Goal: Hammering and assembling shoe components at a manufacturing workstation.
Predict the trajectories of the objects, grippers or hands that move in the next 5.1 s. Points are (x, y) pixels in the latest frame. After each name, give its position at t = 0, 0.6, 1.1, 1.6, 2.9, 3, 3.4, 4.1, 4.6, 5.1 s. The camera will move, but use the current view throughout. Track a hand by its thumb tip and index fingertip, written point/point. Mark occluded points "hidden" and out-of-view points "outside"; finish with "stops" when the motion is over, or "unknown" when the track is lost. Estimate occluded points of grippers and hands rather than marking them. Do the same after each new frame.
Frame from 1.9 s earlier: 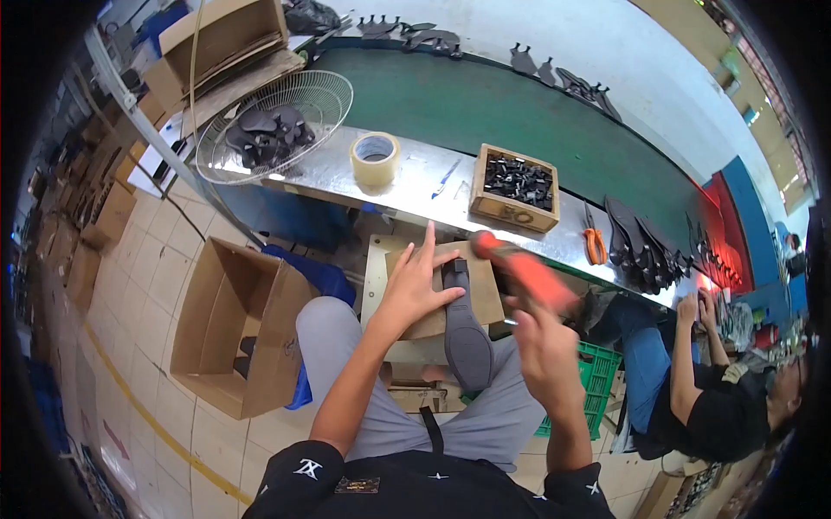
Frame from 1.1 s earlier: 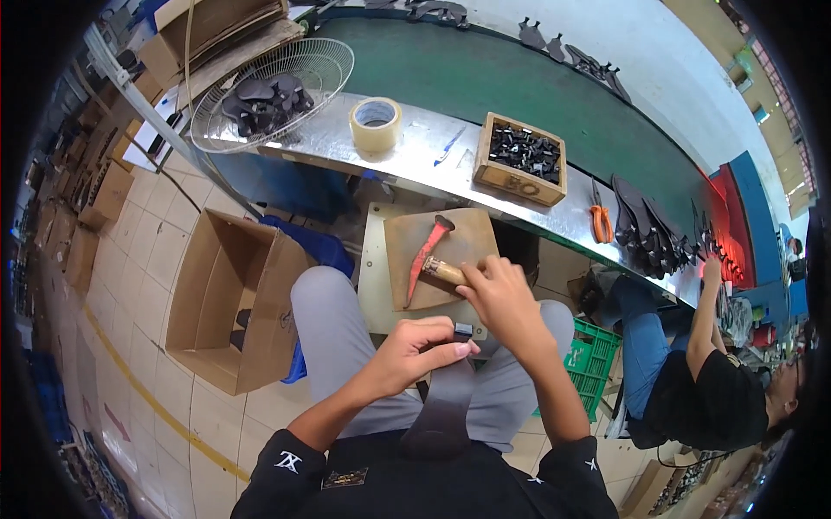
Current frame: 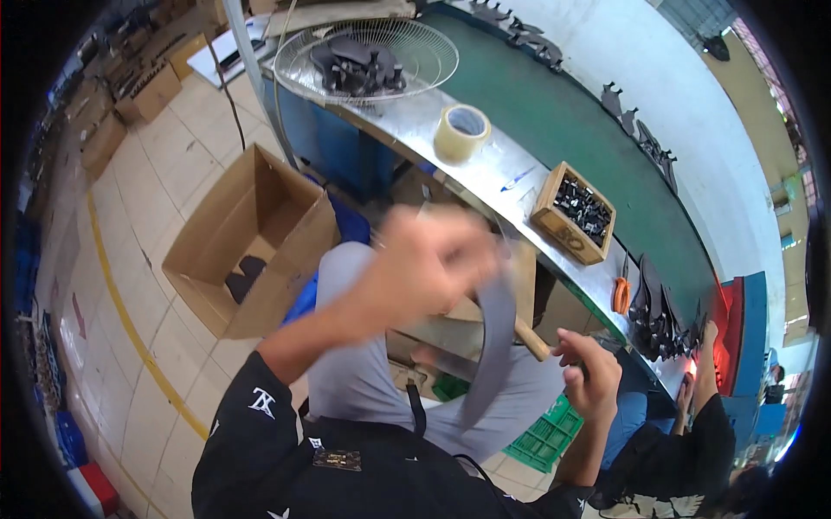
black heeled shoe sole: (493, 331) (368, 30) hidden hidden hidden hidden hidden hidden hidden hidden
black heeled shoe sole: hidden hidden hidden hidden (700, 309) (732, 312) (712, 338) (483, 321) (478, 296) (482, 297)
square tan work block: (513, 279) (513, 279) (495, 287) (491, 291) (484, 284) stops
left hand: (497, 263)/(481, 255) (448, 192)/(440, 194) (471, 218)/(468, 233) (462, 219)/(463, 232) (502, 237)/(507, 221) (517, 244)/(525, 228) (404, 315)/(429, 299) (480, 328)/(490, 312) (484, 272)/(486, 262) (484, 281)/(483, 269)
right hand: (561, 367)/(562, 332) (573, 309)/(554, 298) (536, 291)/(501, 272) (544, 297)/(549, 280) (718, 330)/(720, 317) (751, 332)/(754, 316) (742, 296)/(744, 278) (521, 394)/(551, 388) (470, 435)/(472, 427) (478, 404)/(505, 396)

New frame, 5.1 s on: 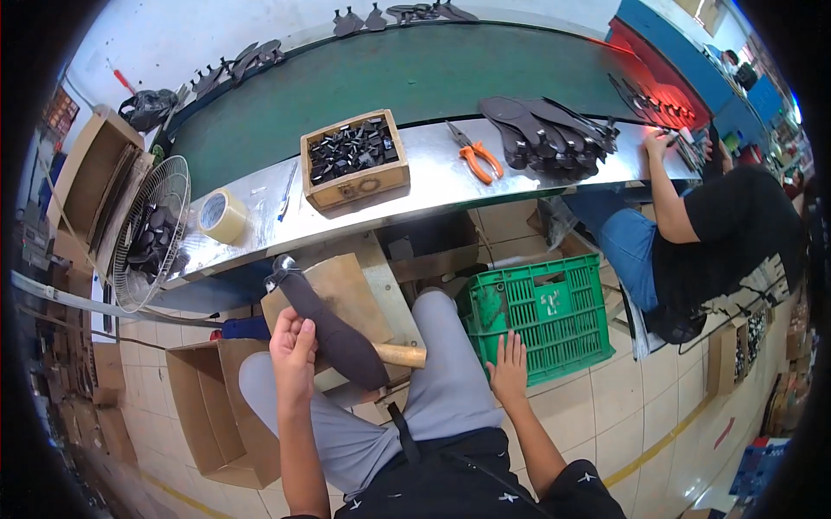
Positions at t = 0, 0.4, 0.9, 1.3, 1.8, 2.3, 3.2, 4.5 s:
black heeled shoe sole: (327, 327) (322, 340) (328, 323) (338, 318) (340, 312) (342, 307) (343, 309) (335, 338)
left hand: (309, 318)/(307, 305) (305, 329)/(301, 317) (305, 319)/(304, 306) (316, 316)/(315, 300) (319, 309)/(319, 295) (319, 301)/(320, 283) (319, 298)/(321, 282) (319, 334)/(316, 319)
right hand: (487, 362)/(502, 335) (499, 408)/(510, 382) (496, 391)/(508, 366) (495, 376)/(507, 351) (495, 368)/(507, 344) (498, 359)/(507, 338) (490, 345)/(496, 325) (424, 264)/(423, 264)

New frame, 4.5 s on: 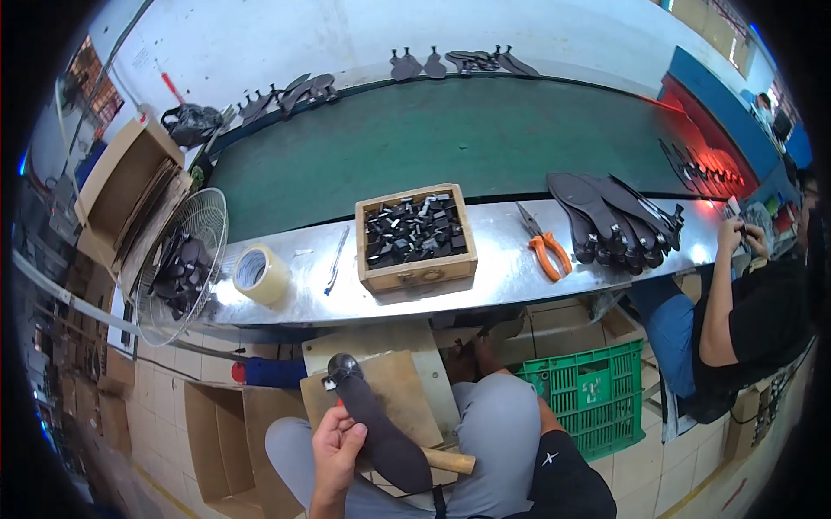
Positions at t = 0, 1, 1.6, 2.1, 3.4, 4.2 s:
red-headed hammer with wooden handle: (444, 459) (444, 459) (444, 459) (564, 406) (471, 435) (356, 376)
black heeled shoe sole: (377, 428) (365, 428) (322, 475) (366, 425) (317, 427) (389, 453)
black heeled shoe sole: hidden (591, 251) (575, 217) stops
small black heel tip: hidden hidden hidden hidden (399, 439) (359, 385)
left hand: (362, 427)/(359, 410) (336, 417)/(340, 399) (269, 432)/(261, 410) (350, 372)/(337, 351) (381, 450)/(389, 451) (371, 399)/(361, 383)
right hand: (465, 334)/(464, 333) (598, 298)/(607, 270) (404, 445)/(387, 405) (514, 441)/(508, 430) (406, 457)/(416, 425) (373, 395)/(368, 376)

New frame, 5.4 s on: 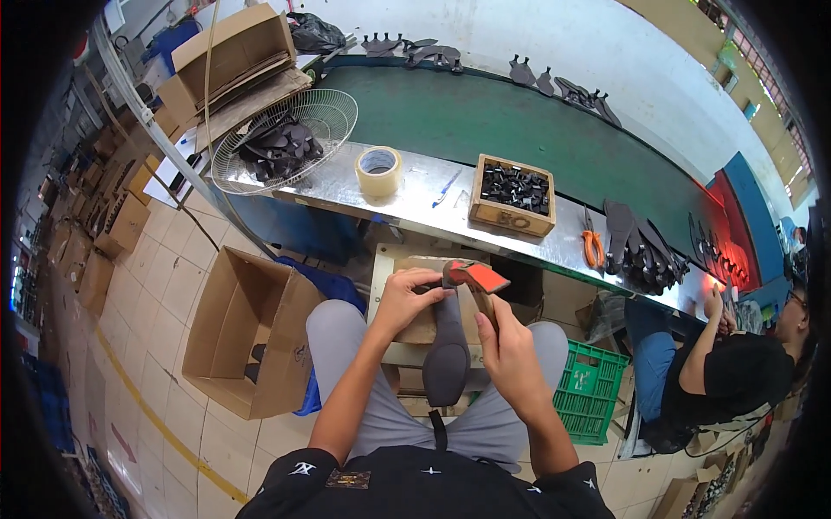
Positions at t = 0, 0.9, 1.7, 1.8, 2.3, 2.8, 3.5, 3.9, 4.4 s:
red-headed hammer with wooden handle: (480, 285) (488, 290) (451, 305) (451, 305) (451, 305) (451, 305) (451, 305) (474, 332) (565, 383)
black heeled shoe sole: (447, 345) (448, 347) (435, 444) (440, 448) (423, 240) (319, 120) hidden hidden hidden
black heeled shoe sole: (618, 232) (618, 232) (618, 232) (618, 232) (618, 232) (618, 232) (451, 334) (418, 371) (448, 316)
small black heel tip: (444, 282) (442, 283) (457, 392) (472, 400) hidden hidden hidden hidden hidden
left hand: (444, 293)/(444, 279) (451, 308)/(435, 253) (455, 404)/(467, 422) (467, 410)/(478, 436) (330, 205)/(344, 207) (347, 210)/(340, 189) (458, 328)/(442, 279) (414, 307)/(418, 292) (506, 199)/(504, 189)
right hand: (478, 318)/(481, 298) (490, 321)/(498, 308) (469, 391)/(451, 371) (483, 407)/(459, 392) (554, 335)/(534, 332) (621, 274)/(626, 268) (471, 365)/(470, 309) (487, 359)/(507, 328) (542, 387)/(535, 404)

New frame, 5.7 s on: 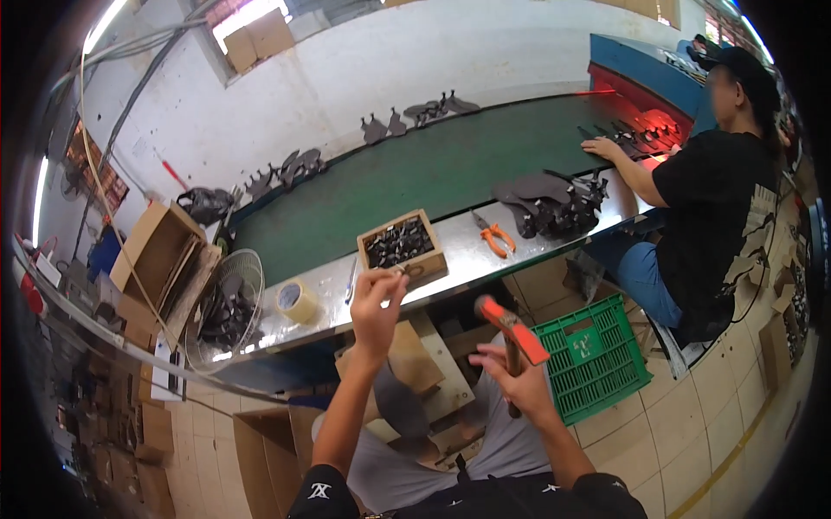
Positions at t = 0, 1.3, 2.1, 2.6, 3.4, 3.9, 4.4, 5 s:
red-headed hammer with wooden handle: (512, 340) (449, 339) (453, 333) (384, 315) (372, 349) (378, 350) (377, 344) (426, 343)
black heeled shoe sole: (396, 398) (396, 398) (396, 398) (410, 394) (422, 399) (424, 398) stops
small black heel tip: (401, 274) (414, 387) (414, 377) (374, 345) (366, 363) (374, 357) (377, 359) (382, 358)
left hand: (404, 282)/(399, 280) (398, 408)/(394, 389) (401, 387)/(385, 366) (381, 351)/(370, 341) (385, 362)/(373, 350) (387, 364)/(378, 354) (388, 368)/(374, 353) (399, 372)/(352, 337)
right hand: (486, 360)/(482, 345) (416, 388)/(416, 379) (418, 384)/(420, 371) (382, 344)/(381, 332) (383, 357)/(373, 349) (391, 380)/(379, 354) (389, 381)/(378, 353) (399, 383)/(401, 361)

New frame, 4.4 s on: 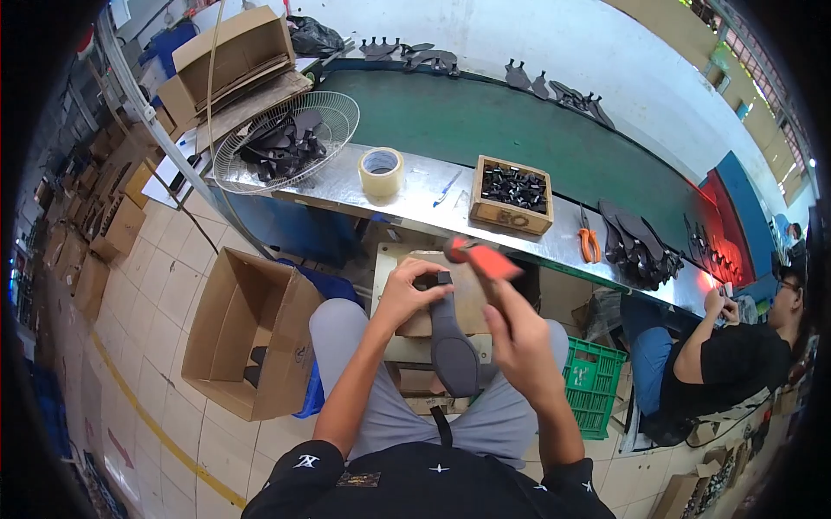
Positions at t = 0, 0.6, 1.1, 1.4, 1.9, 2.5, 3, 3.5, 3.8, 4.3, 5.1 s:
red-headed hammer with wooden handle: (487, 269) (535, 297) (474, 271) (461, 309) (461, 309) (461, 309) (461, 309) (460, 313) (550, 358) (574, 378) (586, 317)
black heeled shoe sole: (452, 340) (454, 340) (466, 412) (465, 439) (464, 462) (306, 131) hidden hidden hidden hidden hidden
black heeled shoe sole: hidden hidden hidden hidden hidden hidden (640, 225) (446, 350) (451, 320) (466, 314) (466, 314)
small black heel tip: (441, 278) (445, 280) (468, 342) (479, 384) (501, 419) hidden hidden hidden hidden hidden hidden
left hand: (448, 293)/(441, 270) (454, 302)/(427, 242) (469, 361)/(466, 353) (479, 401)/(460, 417) (490, 445)/(498, 451) (285, 143)/(254, 143) (486, 269)/(479, 225) (428, 290)/(408, 244) (467, 258)/(461, 240) (509, 197)/(505, 194) (513, 335)/(506, 321)
right hand: (489, 312)/(494, 279) (500, 320)/(509, 299) (490, 303)/(493, 270) (477, 356)/(470, 329) (507, 445)/(492, 407) (606, 308)/(602, 309) (605, 222)/(598, 228) (494, 345)/(504, 300) (532, 384)/(545, 364) (549, 381)/(551, 397) (536, 336)/(530, 320)

